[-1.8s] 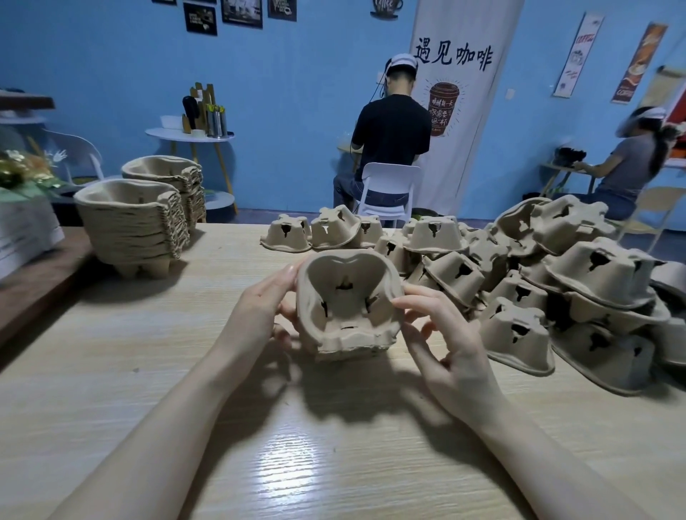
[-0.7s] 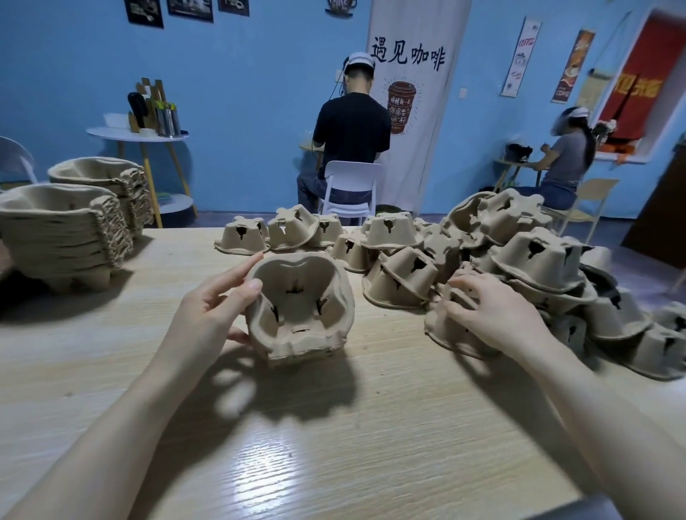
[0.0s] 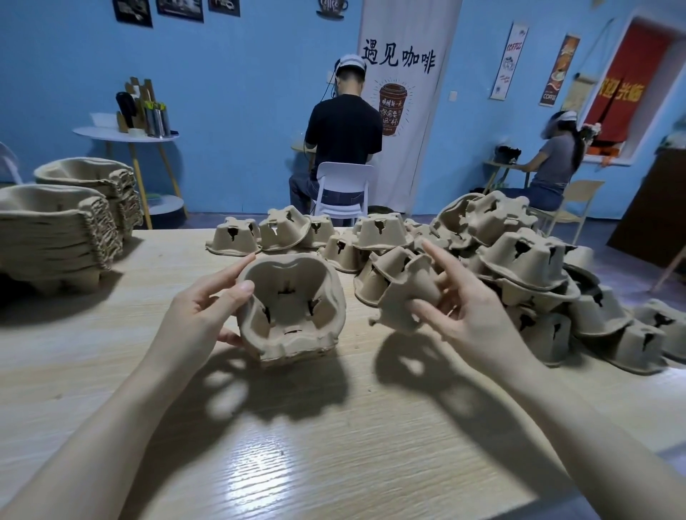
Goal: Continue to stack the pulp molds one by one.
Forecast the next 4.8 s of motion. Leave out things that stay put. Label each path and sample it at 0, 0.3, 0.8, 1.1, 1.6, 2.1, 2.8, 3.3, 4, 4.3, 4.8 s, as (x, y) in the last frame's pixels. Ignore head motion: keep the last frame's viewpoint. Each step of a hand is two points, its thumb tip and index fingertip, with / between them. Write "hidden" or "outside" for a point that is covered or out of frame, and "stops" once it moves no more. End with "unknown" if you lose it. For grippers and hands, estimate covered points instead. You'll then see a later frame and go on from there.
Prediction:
stack of nested pulp molds: (290, 309) (291, 308) (289, 308) (288, 324) (290, 315) (292, 310) (353, 305) (374, 309) (372, 307) (357, 308) (355, 309)
brown pulp cup holder: (407, 295) (396, 324) (370, 257) (310, 264) (287, 295) (288, 298) (359, 292) hidden hidden hidden hidden
brown pulp cup holder: (523, 258) (523, 258) (523, 258) (523, 258) (523, 258) (523, 258) (523, 258) (523, 257) (494, 242) (439, 284) (442, 316)
left hand: (245, 284)/(255, 252) (247, 283)/(256, 253) (245, 281)/(254, 251) (250, 278)/(253, 250) (233, 263)/(257, 254) (260, 289)/(257, 245) (337, 290)/(315, 238) (347, 300)/(338, 253) (342, 300)/(332, 260) (325, 298)/(319, 259) (326, 294)/(317, 255)
right hand: (409, 304)/(420, 239) (408, 325)/(405, 291) (402, 303)/(401, 295) (354, 306)/(354, 303) (340, 321)/(333, 298) (342, 328)/(334, 278) (389, 310)/(391, 275) (517, 229)/(516, 207) (506, 250)/(511, 197) (450, 313)/(468, 240) (467, 328)/(466, 311)

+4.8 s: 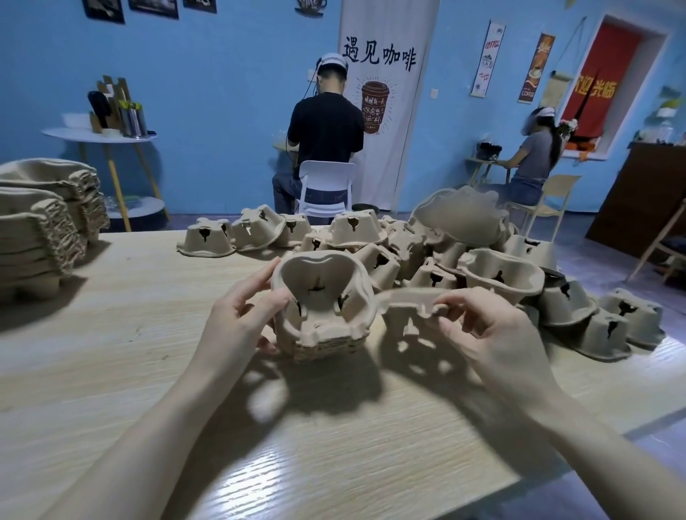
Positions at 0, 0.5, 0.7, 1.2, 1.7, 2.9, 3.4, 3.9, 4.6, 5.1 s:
stack of nested pulp molds: (323, 307) (313, 319) (324, 319) (324, 307) (323, 305) (324, 306) (319, 324) (324, 308) stops
brown pulp cup holder: (413, 311) (358, 261) (331, 287) (325, 294) hidden hidden hidden hidden hidden hidden
brown pulp cup holder: (501, 276) (501, 276) (501, 276) (501, 276) (498, 276) (390, 240) (327, 285) (322, 291) hidden hidden
brown pulp cup holder: (522, 319) (522, 319) (522, 319) (522, 319) (522, 319) (522, 319) (522, 319) (522, 319) (522, 319) (489, 325)
left hand: (291, 293)/(283, 253) (287, 287)/(283, 250) (276, 289)/(283, 253) (279, 284)/(286, 250) (280, 288)/(287, 249) (281, 290)/(288, 252) (287, 290)/(288, 259) (276, 278)/(292, 262) (289, 293)/(288, 246) (288, 295)/(289, 251)
right hand: (435, 322)/(433, 305) (387, 311)/(388, 298) (377, 325)/(365, 303) (394, 322)/(386, 300) (518, 261)/(535, 247) (429, 278)/(417, 271) (388, 297)/(374, 296) (396, 297)/(359, 290) (436, 323)/(418, 289) (489, 318)/(495, 303)

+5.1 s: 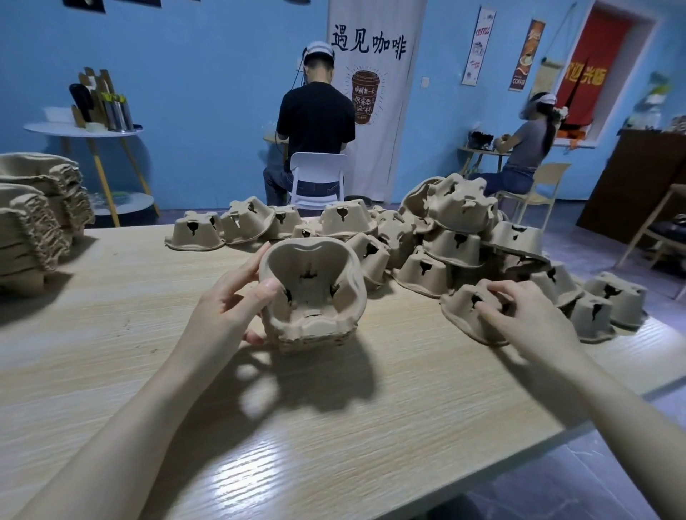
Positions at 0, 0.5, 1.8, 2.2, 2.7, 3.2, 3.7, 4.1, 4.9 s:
stack of nested pulp molds: (312, 295) (313, 294) (313, 295) (309, 313) (311, 312) (314, 296) (256, 287) (261, 286) (262, 288)
brown pulp cup holder: (477, 311) (437, 330) (418, 222) (313, 246) (300, 276) (298, 285) (241, 270) hidden hidden
brown pulp cup holder: (369, 255) (369, 255) (369, 255) (369, 255) (369, 255) (369, 255) (369, 255) (361, 256) (384, 225)
left hand: (274, 284)/(276, 241) (267, 281)/(274, 241) (277, 272)/(277, 243) (265, 271)/(277, 245) (265, 268)/(283, 250) (272, 267)/(294, 264) (213, 255)/(229, 262) (217, 252)/(232, 263) (217, 252)/(229, 246)
right hand: (477, 304)/(483, 289) (426, 305)/(434, 283) (441, 277)/(453, 271) (374, 292)/(376, 283) (370, 304)/(364, 288) (358, 316)/(351, 268) (299, 305)/(297, 248) (362, 288)/(370, 272) (419, 241)/(427, 237)

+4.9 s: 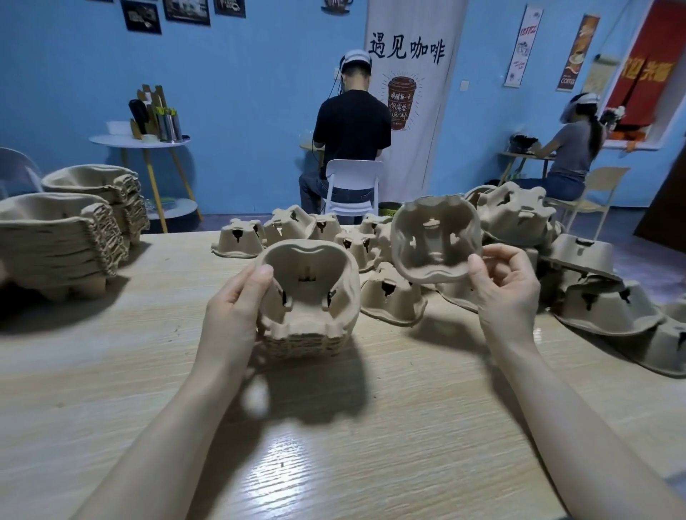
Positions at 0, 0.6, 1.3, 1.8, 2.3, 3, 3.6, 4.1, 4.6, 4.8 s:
stack of nested pulp molds: (308, 300) (307, 312) (300, 323) (302, 321) (306, 304) (302, 302) (278, 296) stops
brown pulp cup holder: (434, 238) (353, 247) (303, 270) (307, 269) (298, 283) hidden hidden hidden hidden hidden
brown pulp cup holder: (391, 295) (391, 295) (391, 295) (391, 295) (391, 295) (388, 295) (385, 304) (377, 291) (384, 297) (382, 301)
left hand: (265, 264)/(276, 257) (273, 269)/(285, 255) (263, 266)/(281, 254) (262, 269)/(280, 259) (248, 254)/(280, 269) (270, 269)/(276, 284) (232, 258)/(252, 263) (231, 263)/(246, 242) stops
right hand: (473, 255)/(482, 252) (406, 221)/(391, 206) (286, 227)/(275, 213) (353, 276)/(359, 240) (356, 266)/(353, 257) (385, 298)/(391, 282) (385, 295)/(401, 273) (384, 298)/(387, 258) (402, 283)/(411, 247) (392, 291)/(401, 257)

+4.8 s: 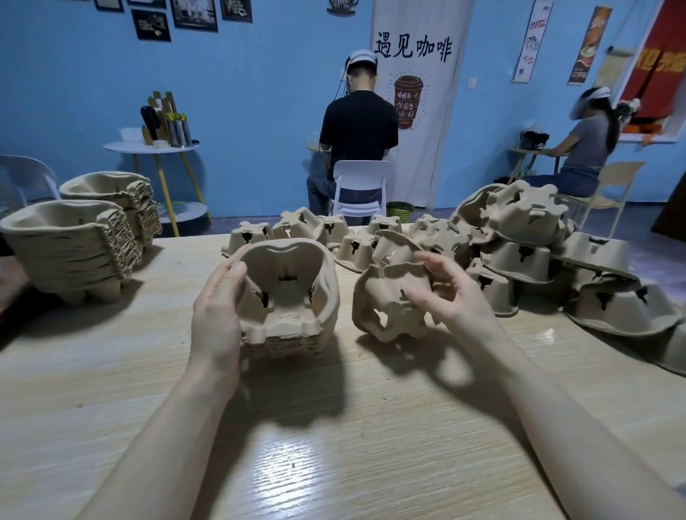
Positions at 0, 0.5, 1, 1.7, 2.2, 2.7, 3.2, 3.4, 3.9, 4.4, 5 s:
stack of nested pulp molds: (286, 298) (288, 299) (288, 297) (283, 307) (287, 298) (288, 304) (264, 304) (272, 304) (263, 304) stops
brown pulp cup holder: (390, 302) (388, 253) (337, 217) (262, 280) (274, 281) hidden hidden hidden hidden hidden hidden
brown pulp cup holder: (397, 248) (397, 248) (397, 248) (397, 248) (397, 248) (390, 259) (398, 263) (408, 283) (405, 289) (410, 287) (385, 218)
left hand: (240, 267)/(256, 248) (244, 265)/(254, 246) (248, 266)/(258, 249) (242, 260)/(256, 251) (255, 261)/(252, 229) (250, 271)/(259, 242) (222, 264)/(229, 242) (221, 259)/(239, 235) (214, 260)/(223, 241) (214, 261)/(229, 245) (217, 272)/(228, 242)
right hand: (401, 292)/(409, 258) (413, 277)/(404, 264) (388, 261)/(375, 254) (333, 318)/(319, 293) (336, 323)/(331, 281) (392, 243)/(389, 229) (422, 263)/(410, 255) (439, 286)/(425, 276) (423, 296)/(409, 290) (405, 306)/(406, 299) (409, 260)/(409, 246)

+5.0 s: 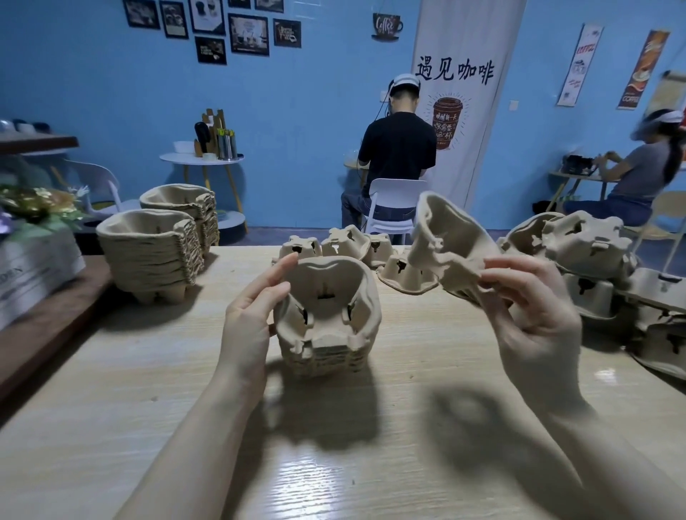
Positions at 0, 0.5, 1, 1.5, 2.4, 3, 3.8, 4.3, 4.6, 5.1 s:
brown pulp cup holder: (452, 244) (325, 289) (327, 294) hidden hidden hidden hidden hidden hidden hidden
brown pulp cup holder: (405, 272) (405, 272) (405, 272) (406, 271) (414, 303) (432, 297) (431, 247) (333, 270) (329, 287) (326, 290)
left hand: (286, 285)/(300, 258) (261, 264)/(299, 275) (285, 279)/(290, 247) (289, 275)/(294, 246) (285, 275)/(297, 252) (281, 279)/(300, 249) (293, 274)/(303, 246) (266, 257)/(303, 251) (287, 260)/(296, 238) (288, 280)/(289, 247)
right hand: (476, 287)/(478, 273) (379, 312)/(361, 306) (371, 338)/(369, 297) (413, 269)/(407, 250) (413, 286)/(421, 279) (433, 327)/(454, 263) (459, 283)/(465, 272) (379, 305)/(373, 294) (382, 313)/(376, 281) (366, 340)/(370, 275)

